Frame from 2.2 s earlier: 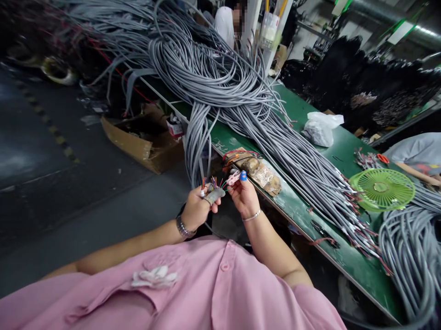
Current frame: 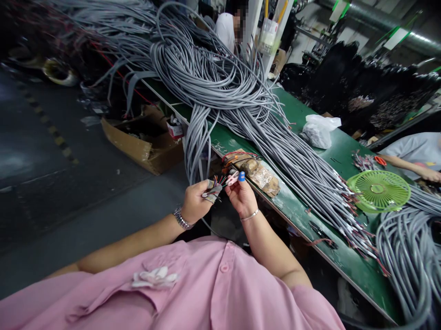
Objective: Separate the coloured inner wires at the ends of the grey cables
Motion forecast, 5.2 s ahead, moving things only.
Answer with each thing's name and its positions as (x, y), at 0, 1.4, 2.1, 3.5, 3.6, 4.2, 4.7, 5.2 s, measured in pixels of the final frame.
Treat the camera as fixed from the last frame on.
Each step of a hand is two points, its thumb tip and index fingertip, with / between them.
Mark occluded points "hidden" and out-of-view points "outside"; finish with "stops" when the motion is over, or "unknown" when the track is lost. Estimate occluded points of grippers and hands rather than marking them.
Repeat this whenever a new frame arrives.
grey cable with coloured inner wires: (214, 187) (215, 228) (216, 219) (213, 194) (213, 194) (215, 197) stops
left hand: (217, 192)/(218, 192) (224, 228)/(224, 229) (221, 224)/(221, 228) (216, 196)/(216, 199) (217, 197)/(215, 200) (219, 202)/(218, 204) (221, 197)/(219, 201) (220, 198)/(218, 201)
right hand: (241, 172)/(234, 175) (229, 229)/(229, 214) (224, 214)/(225, 211) (225, 196)/(226, 199) (224, 195)/(225, 197) (220, 192)/(222, 195) (224, 192)/(225, 195) (225, 193)/(226, 196)

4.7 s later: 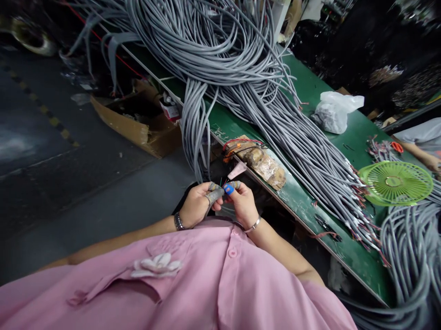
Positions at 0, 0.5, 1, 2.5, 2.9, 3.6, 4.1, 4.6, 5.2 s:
right hand: (226, 187)/(228, 189) (227, 187)/(229, 189) (248, 177)/(238, 181) (249, 162)/(236, 165) (253, 164)/(233, 166) (246, 165)/(236, 167) stops

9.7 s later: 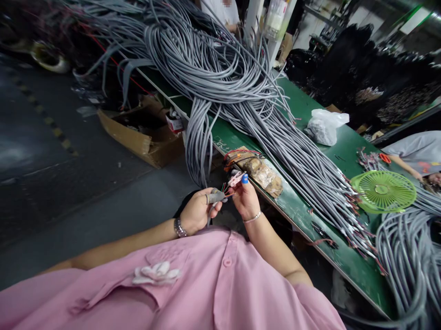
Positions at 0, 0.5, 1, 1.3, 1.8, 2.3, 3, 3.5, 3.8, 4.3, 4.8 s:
grey cable with coloured inner wires: (218, 194) (219, 197) (219, 194) (218, 194) (218, 194) (218, 193) (219, 193) (214, 196) (218, 200) (218, 208) (218, 205)
left hand: (222, 196)/(220, 198) (224, 198)/(221, 202) (224, 196)/(222, 198) (224, 195)/(222, 197) (221, 195)/(219, 197) (224, 194)/(221, 197) (224, 193)/(222, 196) (216, 198)/(213, 202) (220, 201)/(218, 207) (225, 212)/(224, 214) (225, 201)/(225, 205)
right hand: (244, 175)/(237, 179) (244, 175)/(236, 178) (245, 175)/(236, 177) (245, 175)/(236, 179) (244, 175)/(237, 179) (244, 175)/(237, 180) (246, 174)/(236, 178) (235, 189)/(227, 195) (231, 192)/(230, 198) (220, 204)/(224, 205) (226, 196)/(227, 197)

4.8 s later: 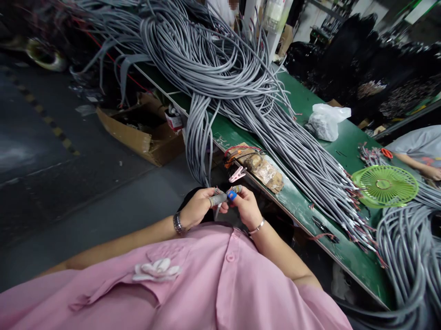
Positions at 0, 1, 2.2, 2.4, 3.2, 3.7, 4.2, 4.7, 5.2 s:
grey cable with coloured inner wires: (220, 201) (212, 191) (223, 187) stops
left hand: (226, 197)/(226, 200) (216, 190)/(216, 191) (227, 189)/(226, 191) (228, 189)/(226, 193) (225, 191)/(223, 194) (227, 189)/(225, 192) (224, 192)/(223, 195) (225, 188)/(224, 192) (225, 188)/(224, 191)
right hand: (228, 192)/(229, 193) (221, 190)/(226, 193) (247, 169)/(236, 175) (245, 168)/(238, 175) (244, 173)/(238, 177) (244, 171)/(239, 176) (246, 171)/(238, 176) (245, 172)/(237, 176) (246, 167)/(236, 174)

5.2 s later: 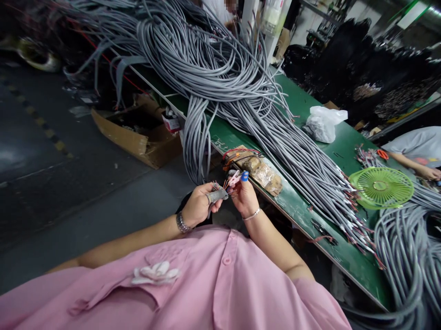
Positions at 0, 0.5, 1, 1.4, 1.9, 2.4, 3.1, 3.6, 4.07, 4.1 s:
grey cable with coloured inner wires: (218, 192) (217, 194) (219, 193) (220, 193) (219, 195) (217, 193) (217, 194) (220, 204) (219, 201) (218, 200)
left hand: (223, 192)/(222, 195) (221, 194)/(220, 197) (225, 194)/(223, 197) (225, 194)/(223, 196) (223, 197)/(222, 201) (221, 192)/(220, 195) (220, 194)/(220, 196) (226, 208)/(224, 211) (223, 203)/(221, 207) (222, 201)/(220, 205)
right hand: (244, 171)/(234, 177) (247, 171)/(233, 176) (244, 176)/(236, 178) (242, 174)/(236, 179) (242, 176)/(235, 179) (244, 176)/(238, 182) (248, 174)/(232, 181) (228, 198)/(227, 199) (237, 189)/(232, 194) (239, 188)/(233, 192)

